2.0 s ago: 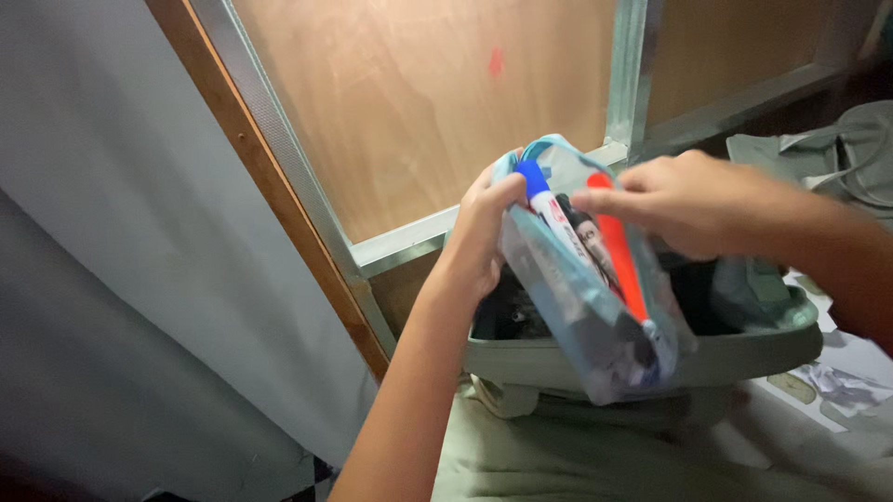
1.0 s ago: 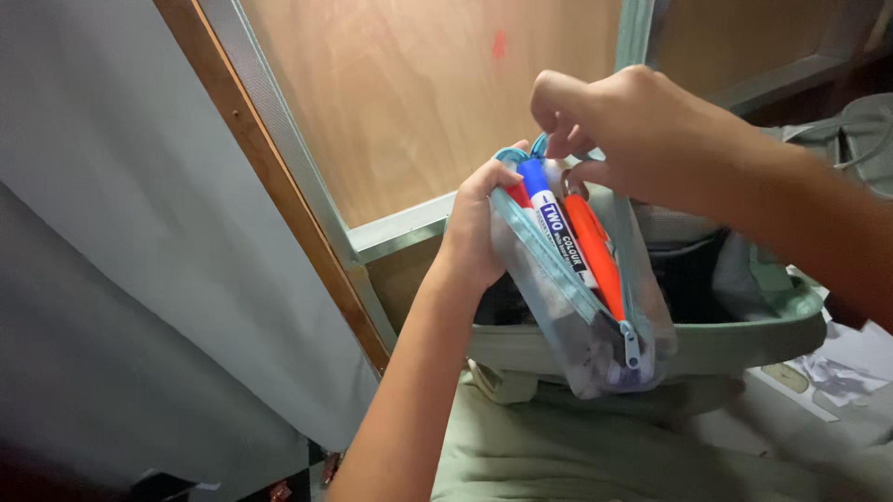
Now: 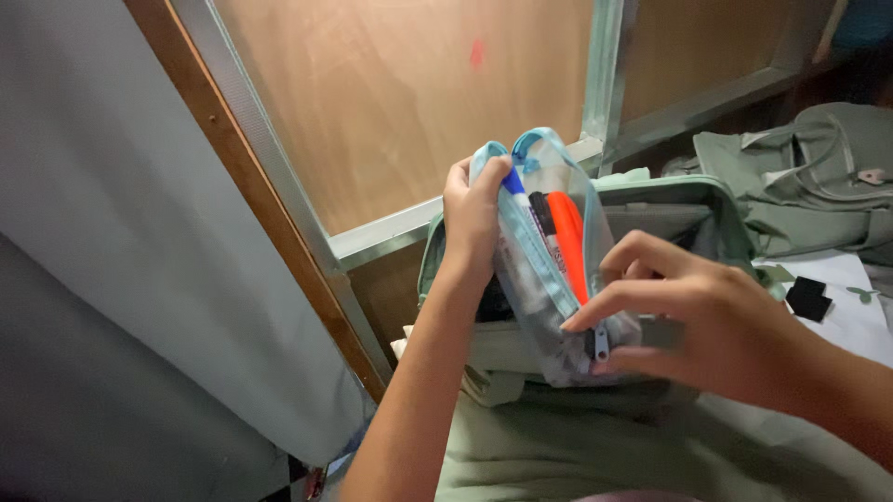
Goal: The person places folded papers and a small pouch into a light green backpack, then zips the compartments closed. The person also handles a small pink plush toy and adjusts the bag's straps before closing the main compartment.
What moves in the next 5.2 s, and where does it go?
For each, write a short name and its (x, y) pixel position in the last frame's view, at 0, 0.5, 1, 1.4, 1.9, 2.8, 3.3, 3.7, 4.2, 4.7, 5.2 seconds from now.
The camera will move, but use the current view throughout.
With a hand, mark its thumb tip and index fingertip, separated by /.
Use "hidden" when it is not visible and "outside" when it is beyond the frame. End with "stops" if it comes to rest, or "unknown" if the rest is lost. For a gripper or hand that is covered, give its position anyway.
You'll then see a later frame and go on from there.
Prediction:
translucent blue pencil pouch: (555, 258) (559, 251) (534, 222) (552, 230) (550, 246) (788, 195) (680, 213) (652, 222) (635, 246) (636, 269) (639, 237)
light green backpack: (649, 237) (649, 237) (649, 237) (649, 237) (649, 237) (649, 237) (601, 244) (592, 234) (585, 221) (591, 228) (589, 232)
left hand: (501, 156)/(497, 153) (510, 203)/(481, 163) (605, 292)/(457, 206) (597, 318)/(520, 220) (578, 211)/(528, 183) (561, 284)/(610, 242) (530, 169)/(591, 150) (523, 160)/(587, 138) (512, 164)/(576, 140) (537, 172)/(582, 150) (520, 164)/(584, 151)
right hand: (617, 374)/(581, 329) (572, 314)/(561, 296) (557, 301)/(546, 284) (528, 121)/(530, 118) (514, 99)/(520, 89) (768, 152)/(769, 87) (714, 247)/(689, 193) (667, 228)/(663, 192) (661, 262)/(637, 243) (654, 278)/(625, 262) (683, 302)/(687, 310)

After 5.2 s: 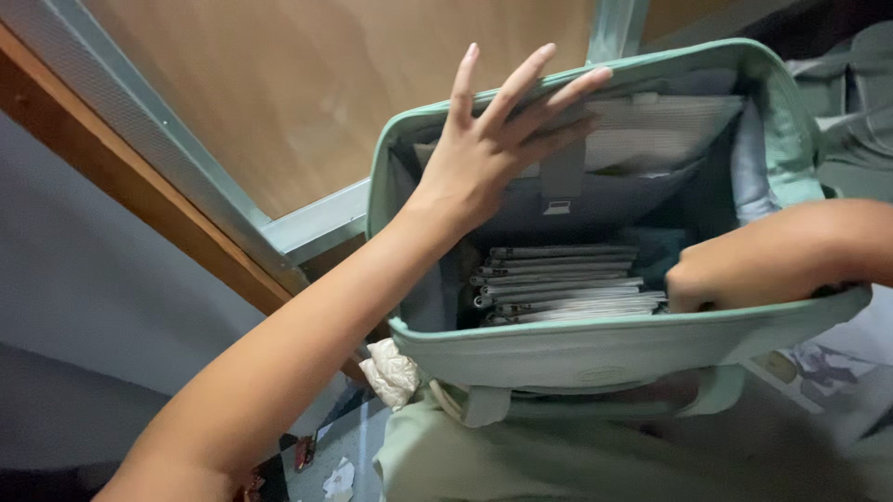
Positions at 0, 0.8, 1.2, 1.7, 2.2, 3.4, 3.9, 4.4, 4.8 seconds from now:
light green backpack: (600, 265) (606, 243) (598, 250) (601, 251) (617, 306) (600, 265) (590, 267) stops
stack of notebooks: (565, 284) (565, 284) (565, 284) (565, 284) (576, 321) (562, 278) (564, 243) (565, 247) (548, 257)
left hand: (500, 135)/(593, 117) (502, 153)/(583, 132) (504, 193)/(584, 121) (496, 193)/(577, 127) (458, 241)/(500, 244) (549, 305)/(609, 259) (549, 256)/(585, 227) stops
right hand: (718, 333)/(722, 338) (477, 366)/(478, 353) (487, 347)/(473, 340) (517, 357)/(517, 340) (499, 336)/(496, 331) (641, 293)/(598, 237) (699, 324)/(690, 320) (713, 336)/(702, 332) (638, 278)/(582, 264)

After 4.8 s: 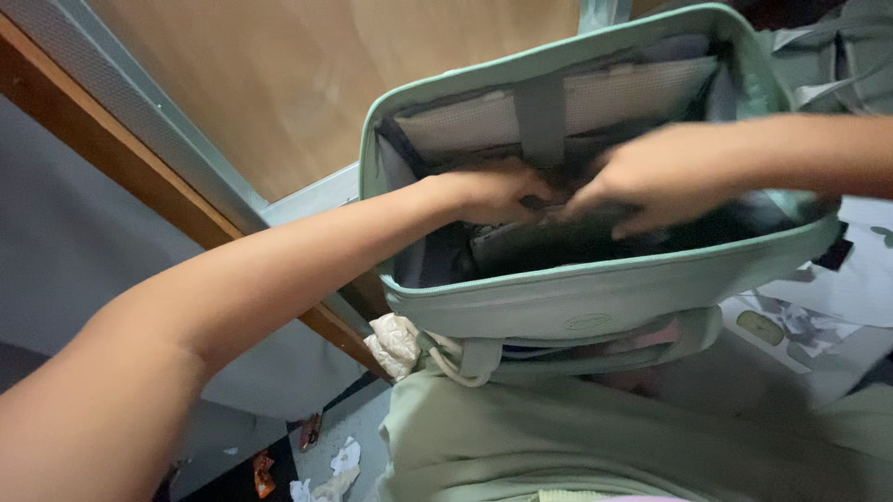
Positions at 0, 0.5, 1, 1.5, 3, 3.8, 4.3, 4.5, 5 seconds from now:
stack of notebooks: (537, 230) (569, 239) (549, 238) stops
left hand: (543, 225)/(571, 202) (533, 261)/(564, 216) (434, 291)/(458, 169) (395, 277)/(447, 185) (408, 284)/(466, 189) (394, 281)/(464, 194) (391, 278)/(455, 191) stops
right hand: (623, 245)/(569, 234) (630, 256)/(542, 219) (641, 233)/(584, 225) (505, 318)/(476, 315) (478, 335)/(477, 330) (478, 337)/(478, 324) (505, 345)/(501, 336) (521, 338)/(527, 326) (513, 309)/(506, 302)

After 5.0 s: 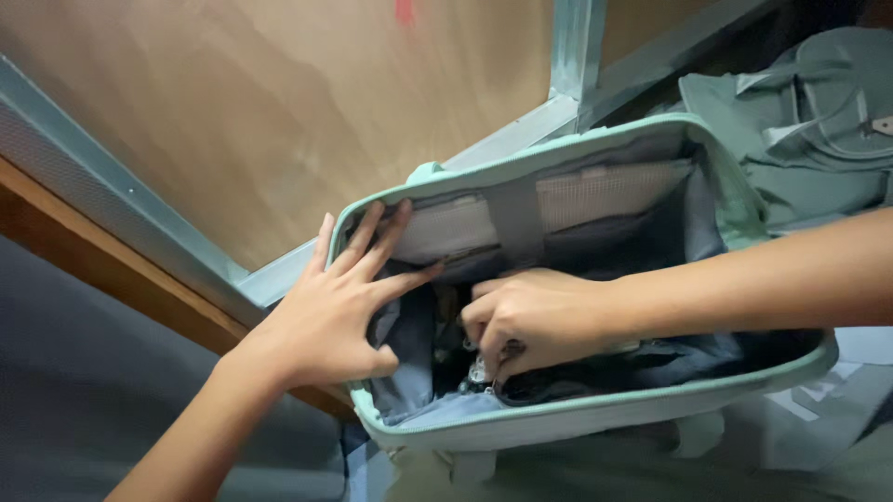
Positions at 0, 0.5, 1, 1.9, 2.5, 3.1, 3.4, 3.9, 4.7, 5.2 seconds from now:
left hand: (381, 360)/(440, 265) (381, 360)/(440, 266) (394, 344)/(432, 270) (396, 336)/(434, 270) (397, 338)/(433, 272) (393, 344)/(438, 267) (393, 347)/(437, 272) (394, 346)/(434, 275) (391, 342)/(433, 273) (391, 330)/(429, 271)
right hand: (510, 388)/(503, 379) (530, 409)/(522, 403) (545, 398)/(541, 386) (555, 396)/(547, 392) (550, 405)/(544, 394) (580, 381)/(573, 376) (561, 383)/(553, 381) (615, 378)/(605, 374) (598, 383)/(595, 379) (644, 381)/(644, 368)

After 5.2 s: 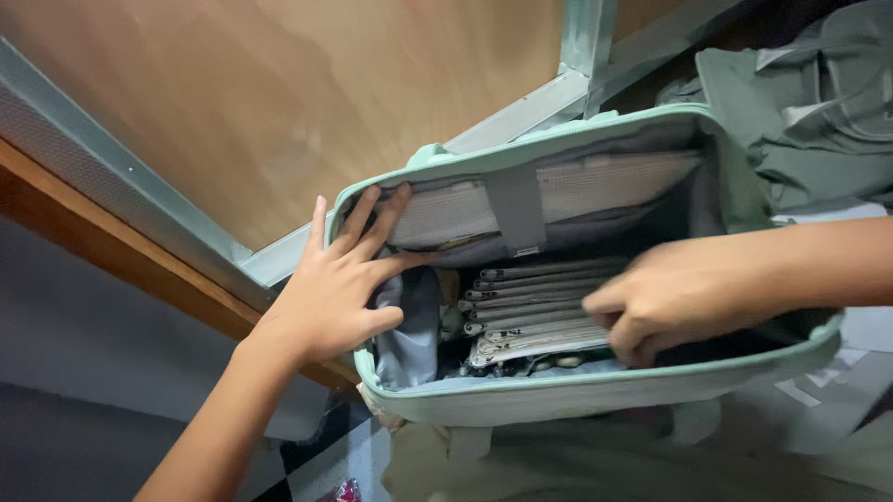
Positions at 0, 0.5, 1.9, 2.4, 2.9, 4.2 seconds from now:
light green backpack: (565, 286) (566, 298) (554, 340) (524, 245) (532, 220) (507, 256)
left hand: (392, 318)/(431, 259) (388, 319)/(430, 257) (358, 302)/(374, 247) (409, 201)/(364, 178) (396, 129)/(361, 132) (496, 285)/(488, 235)
right hand: (649, 378)/(649, 364) (667, 370)/(674, 350) (634, 264)/(673, 142) (600, 114)/(682, 39) (621, 43)/outside (633, 244)/(645, 257)

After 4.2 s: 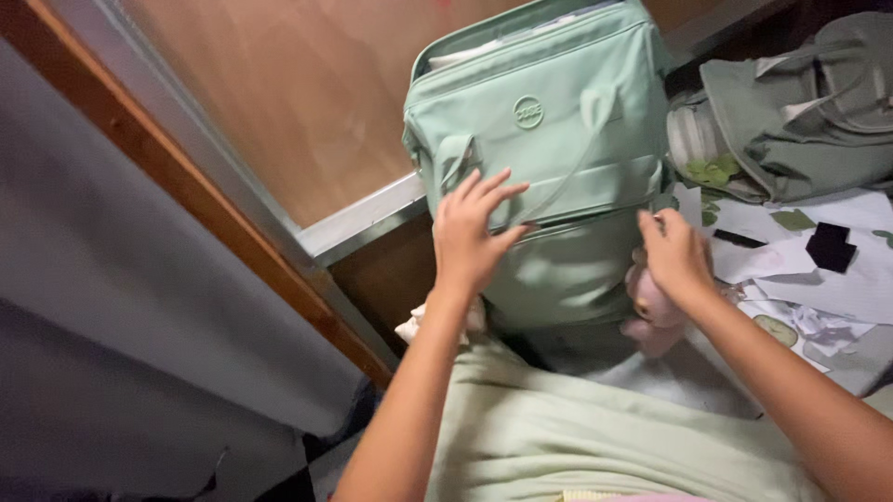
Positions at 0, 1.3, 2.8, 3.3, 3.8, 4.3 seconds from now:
cream puffy bow charm: (426, 323) (426, 323) (448, 324) (733, 273) (720, 199) (711, 247)
left hand: (526, 231)/(522, 188) (645, 214)/(637, 229) (637, 235)/(630, 251) (585, 248)/(599, 229) (610, 237)/(614, 234) (648, 220)/(632, 242)
right hand: (642, 217)/(653, 233) (646, 187)/(646, 220) (455, 250)/(450, 264) (632, 177)/(621, 204) (716, 168)/(705, 165) (676, 201)/(664, 194)

